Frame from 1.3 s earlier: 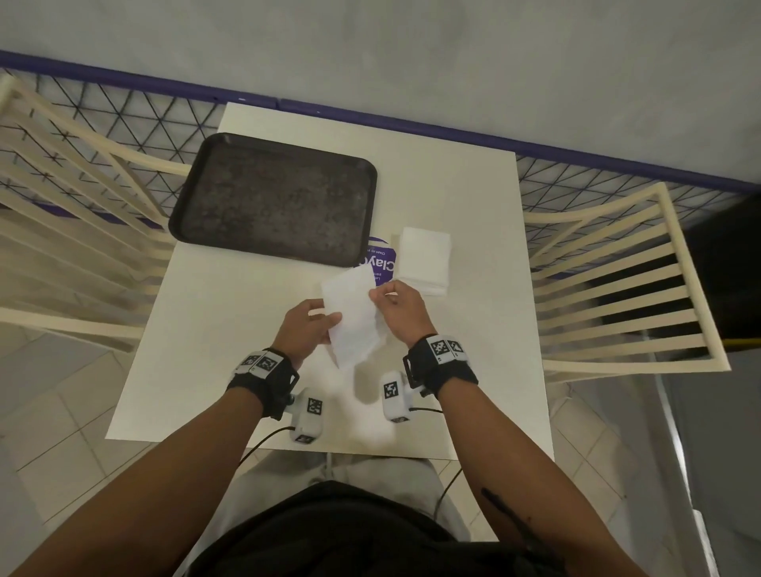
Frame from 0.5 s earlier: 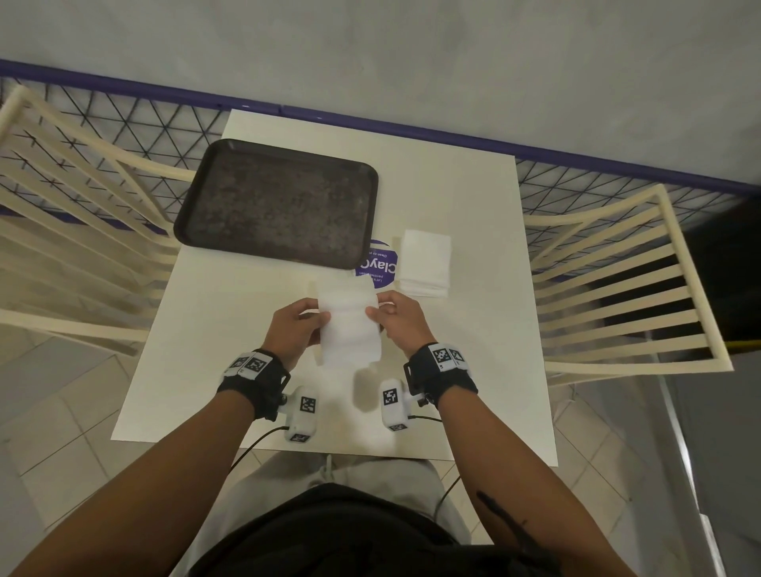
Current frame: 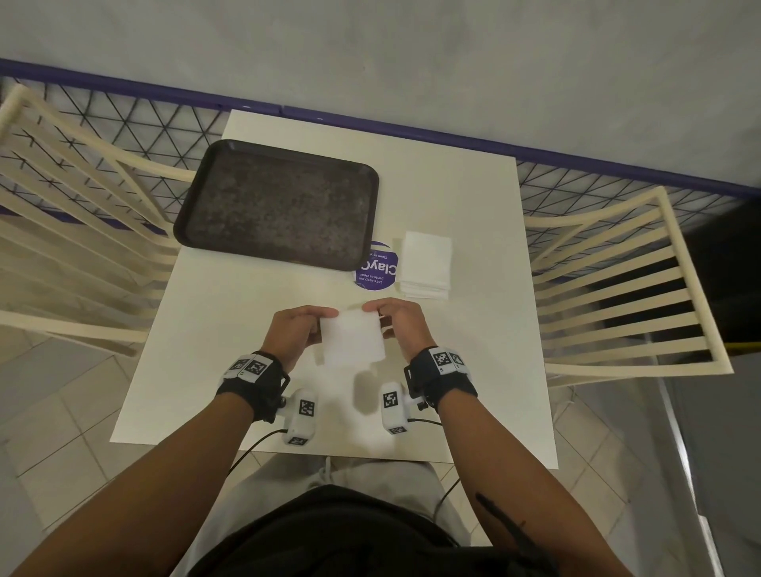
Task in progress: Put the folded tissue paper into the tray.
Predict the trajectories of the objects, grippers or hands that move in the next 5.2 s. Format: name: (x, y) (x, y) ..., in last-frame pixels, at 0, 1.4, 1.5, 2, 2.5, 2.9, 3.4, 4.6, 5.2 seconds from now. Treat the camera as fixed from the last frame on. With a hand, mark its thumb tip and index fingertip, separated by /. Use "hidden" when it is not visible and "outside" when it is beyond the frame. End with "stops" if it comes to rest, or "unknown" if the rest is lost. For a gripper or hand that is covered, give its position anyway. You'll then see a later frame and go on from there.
single white tissue: (352, 338) (341, 333) (344, 331) (337, 326) (336, 328) (374, 295) (426, 256) hidden hidden
stack of folded white tissues: (426, 264) (426, 264) (426, 264) (426, 264) (426, 264) (426, 264) (426, 264) (428, 261) (433, 230)
left hand: (311, 330)/(335, 319) (317, 305)/(316, 310) (316, 304)/(316, 309) (305, 301)/(305, 305) (305, 303)/(304, 307) (316, 306)/(318, 312) (357, 289)/(358, 296) (411, 267)/(403, 275) (422, 234)/(421, 238)
right hand: (383, 312)/(364, 309) (361, 305)/(360, 308) (365, 304)/(362, 305) (356, 313)/(358, 331) (350, 317)/(357, 328) (397, 287)/(404, 302) (438, 253)/(447, 261) (429, 259)/(443, 270) (440, 231)/(441, 245)

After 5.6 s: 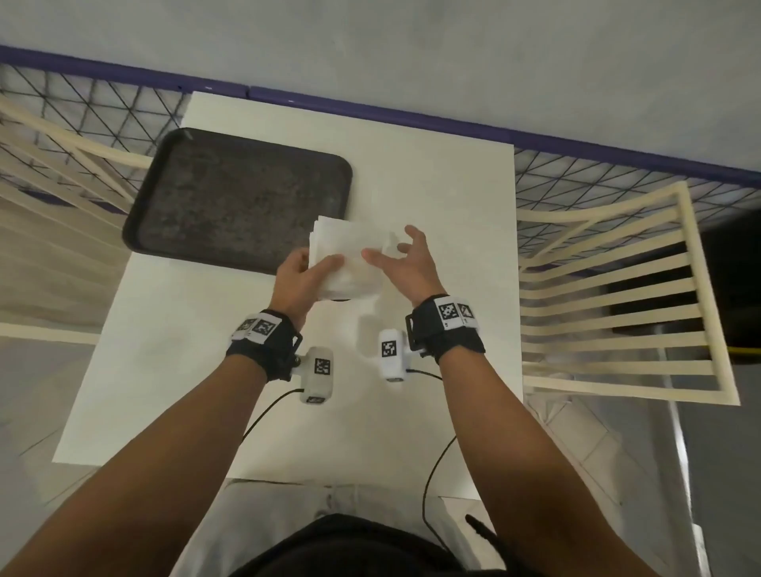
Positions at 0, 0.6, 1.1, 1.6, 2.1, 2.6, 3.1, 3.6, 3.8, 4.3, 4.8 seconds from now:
stack of folded white tissues: (350, 257) (255, 249) (222, 240) (233, 239) (212, 243) (205, 248) (240, 249) (235, 246) (237, 249) stops
stack of folded white tissues: hidden hidden (188, 236) (165, 227) (160, 229) (156, 238) (162, 212) (166, 215) (167, 216) (163, 218) (159, 219)
left hand: (340, 258)/(328, 257) (247, 260)/(246, 240) (191, 243)/(195, 226) (173, 232)/(139, 169) (192, 250)/(195, 237) (155, 239)/(155, 226) (158, 216)/(163, 203) (188, 216)/(156, 206) (207, 225)/(148, 201) (191, 236)/(133, 206) (189, 229)/(132, 202)
right hand: (362, 246)/(404, 230) (246, 235)/(289, 215) (212, 228)/(239, 217) (236, 230)/(243, 223) (199, 227)/(219, 230) (229, 249)/(211, 228) (251, 248)/(261, 225) (244, 248)/(254, 227) (247, 252)/(257, 230) stops

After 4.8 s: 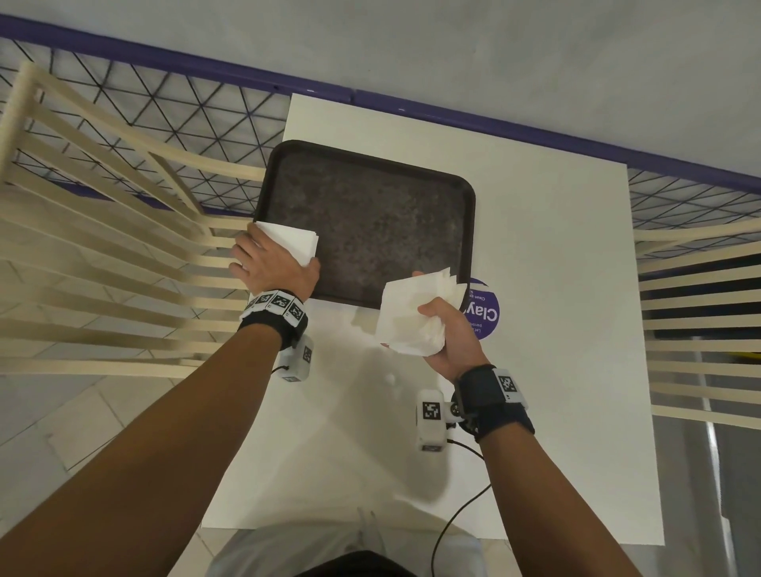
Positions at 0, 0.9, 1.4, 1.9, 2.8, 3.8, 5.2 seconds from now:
stack of folded white tissues: (417, 312) (415, 311) (421, 286) (396, 301) (387, 309) (387, 294) (359, 270)
left hand: (315, 262)/(254, 233) (323, 260)/(251, 225) (419, 265)/(419, 277) (377, 284)/(383, 276) (371, 266)/(371, 263) (347, 256)/(367, 275) (341, 287)/(322, 250)
right hand: (417, 310)/(413, 279) (413, 309)/(409, 276) (394, 283)/(418, 246) (422, 269)/(441, 266) (407, 289)/(418, 257) (402, 280)/(421, 263) (365, 276)/(376, 256)

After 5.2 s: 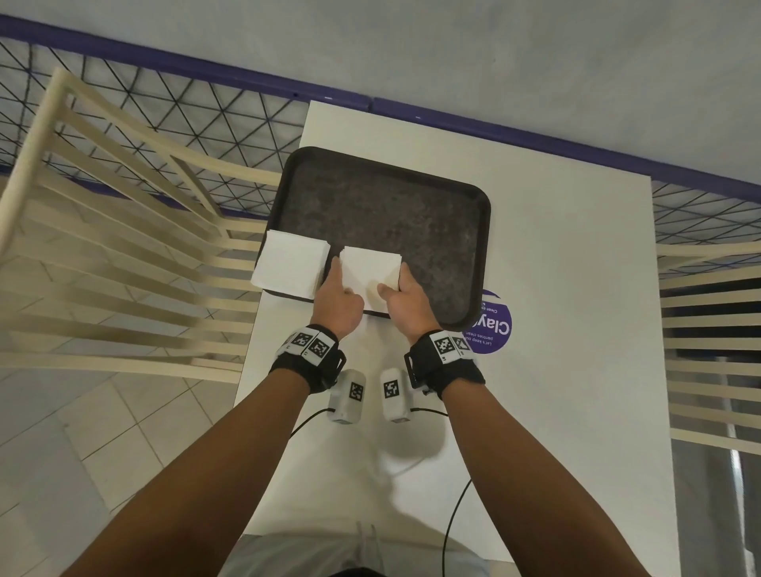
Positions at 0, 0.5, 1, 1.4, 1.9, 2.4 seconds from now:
left hand: (350, 295)/(333, 257) (371, 297)/(332, 260) (363, 303)/(337, 255) (374, 310)/(336, 260) (371, 302)/(334, 263) (368, 302)/(333, 262)
right hand: (375, 285)/(387, 265) (385, 256)/(392, 229) (380, 257)/(370, 248) (386, 256)/(375, 249) (388, 252)/(376, 245) (396, 257)/(389, 250)

